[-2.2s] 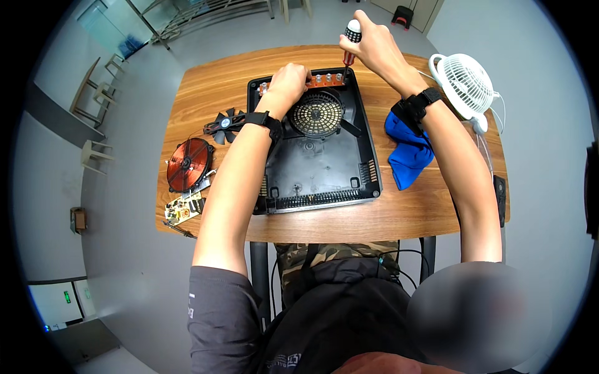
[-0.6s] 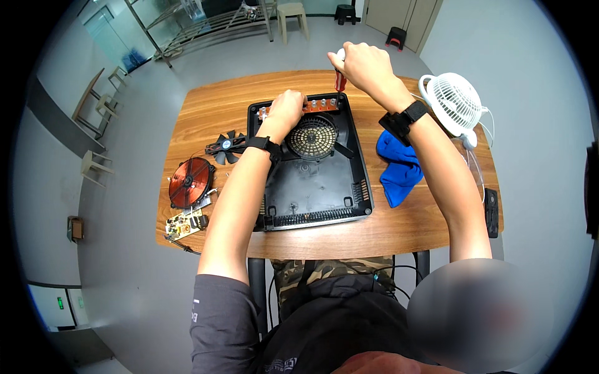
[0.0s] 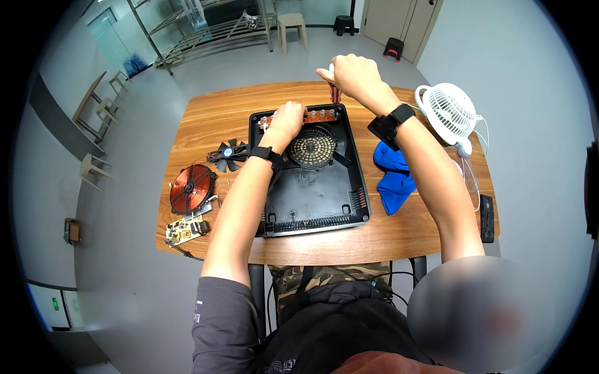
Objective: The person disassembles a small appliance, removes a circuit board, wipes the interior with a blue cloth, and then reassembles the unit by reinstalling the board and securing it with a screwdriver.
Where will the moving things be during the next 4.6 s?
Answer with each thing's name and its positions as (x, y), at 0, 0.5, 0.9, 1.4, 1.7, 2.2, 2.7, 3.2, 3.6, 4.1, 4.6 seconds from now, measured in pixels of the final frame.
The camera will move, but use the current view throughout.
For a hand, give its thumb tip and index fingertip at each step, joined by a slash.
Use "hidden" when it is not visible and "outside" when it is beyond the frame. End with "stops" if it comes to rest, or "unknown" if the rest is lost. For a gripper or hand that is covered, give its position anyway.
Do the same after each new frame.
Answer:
right hand: (319, 73)/(340, 76) (328, 71)/(340, 71) (330, 73)/(331, 70) (338, 67)/(352, 68) (334, 73)/(333, 67) (324, 72)/(328, 65) (334, 77)/(334, 73) (329, 71)/(326, 62) (340, 74)/(342, 67) (330, 64)/(346, 62) (324, 72)/(331, 74)

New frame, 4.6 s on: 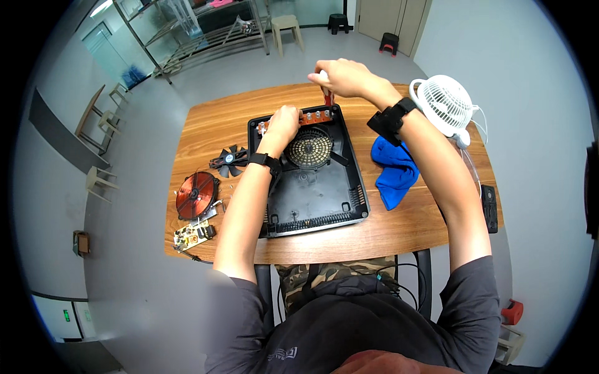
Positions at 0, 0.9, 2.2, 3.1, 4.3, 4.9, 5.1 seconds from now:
right hand: (314, 75)/(322, 76) (328, 75)/(335, 65) (321, 77)/(337, 71) (325, 80)/(336, 68) stops

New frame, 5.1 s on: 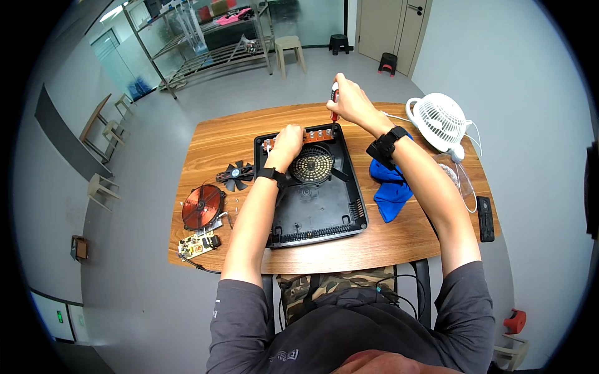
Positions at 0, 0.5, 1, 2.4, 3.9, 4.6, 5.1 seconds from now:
screwdriver with red and white flag-pattern handle: (334, 109) (334, 110) (333, 111) (282, 117) (229, 158) (251, 145) (298, 118)
left hand: (299, 143)/(301, 137) (298, 143)/(301, 136) (298, 143)/(302, 135) (268, 151)/(268, 141) (237, 186)/(234, 182) (240, 201)/(239, 198) (233, 179)/(232, 174)
right hand: (331, 100)/(338, 86) (328, 102)/(340, 90) (323, 101)/(336, 99) (271, 103)/(286, 104) (215, 145)/(230, 141) (237, 131)/(253, 129) (286, 101)/(299, 103)

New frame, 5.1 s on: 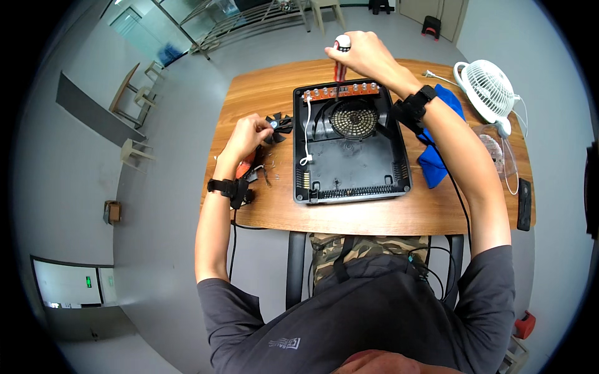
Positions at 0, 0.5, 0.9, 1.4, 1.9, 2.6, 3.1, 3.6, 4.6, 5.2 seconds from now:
screwdriver with red and white flag-pattern handle: (340, 68) (374, 56) (372, 57) stops
left hand: (270, 131)/(269, 127) (365, 70)/(362, 56) (373, 65)/(371, 62) (372, 64)/(372, 62) (374, 64)/(373, 62) (375, 65)/(373, 62) (374, 63)/(373, 61) (372, 63)/(370, 62) (372, 58)/(368, 57) (376, 59)/(376, 59)
right hand: (327, 50)/(341, 53) (364, 38)/(376, 39) stops

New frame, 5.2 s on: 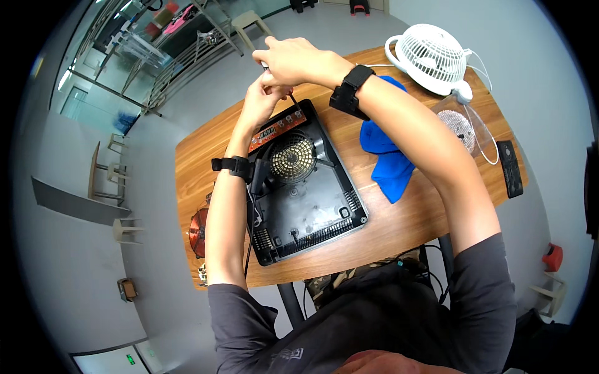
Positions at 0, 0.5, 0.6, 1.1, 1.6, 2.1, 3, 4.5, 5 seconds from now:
screwdriver with red and white flag-pattern handle: (283, 90) (290, 87) (288, 87) (289, 84) (289, 86) (280, 88) (286, 85) (160, 195) (158, 208)
left hand: (289, 84)/(289, 84) (293, 87)/(287, 83) (289, 90)/(285, 85) (293, 86)/(286, 83) (297, 89)/(287, 86) (294, 91)/(284, 86) (293, 88)/(285, 87) (233, 159)/(230, 151) (232, 167)/(230, 166)
right hand: (265, 77)/(265, 61) (269, 82)/(262, 71) (266, 85)/(261, 73) (276, 83)/(266, 65) (269, 82)/(273, 62) (269, 81)/(278, 66) (271, 79)/(282, 58) (185, 140)/(199, 121) (178, 148)/(189, 133)

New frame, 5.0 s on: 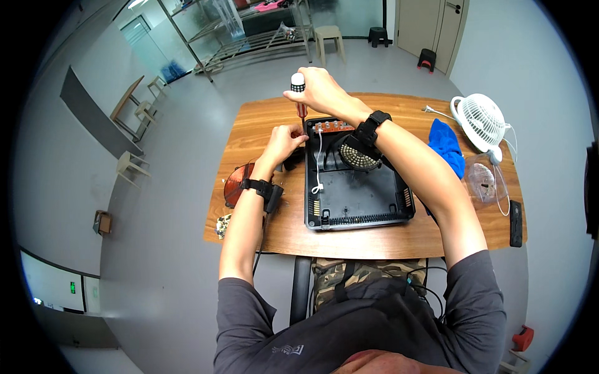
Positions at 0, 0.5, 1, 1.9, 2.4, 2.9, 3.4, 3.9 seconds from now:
screwdriver with red and white flag-pattern handle: (301, 107) (361, 107) (417, 151) (413, 169) stops
narrow orange display circuit board with white cable: (341, 126) (341, 126) (341, 126) (341, 126) (349, 126) (346, 120) (311, 111) (264, 128)
left hand: (305, 138)/(302, 137) (287, 182)/(286, 178) (285, 184)/(282, 179) (314, 139)/(312, 130) (328, 137)/(329, 124) (323, 125)/(326, 120) (286, 119)/(289, 111) (244, 135)/(247, 130)
right hand: (288, 91)/(301, 87) (347, 81)/(360, 91) (406, 128)/(417, 140) (398, 139)/(415, 143) (368, 134)/(369, 121) (367, 127)/(368, 115) (335, 118)/(339, 106) (287, 126)/(286, 120)

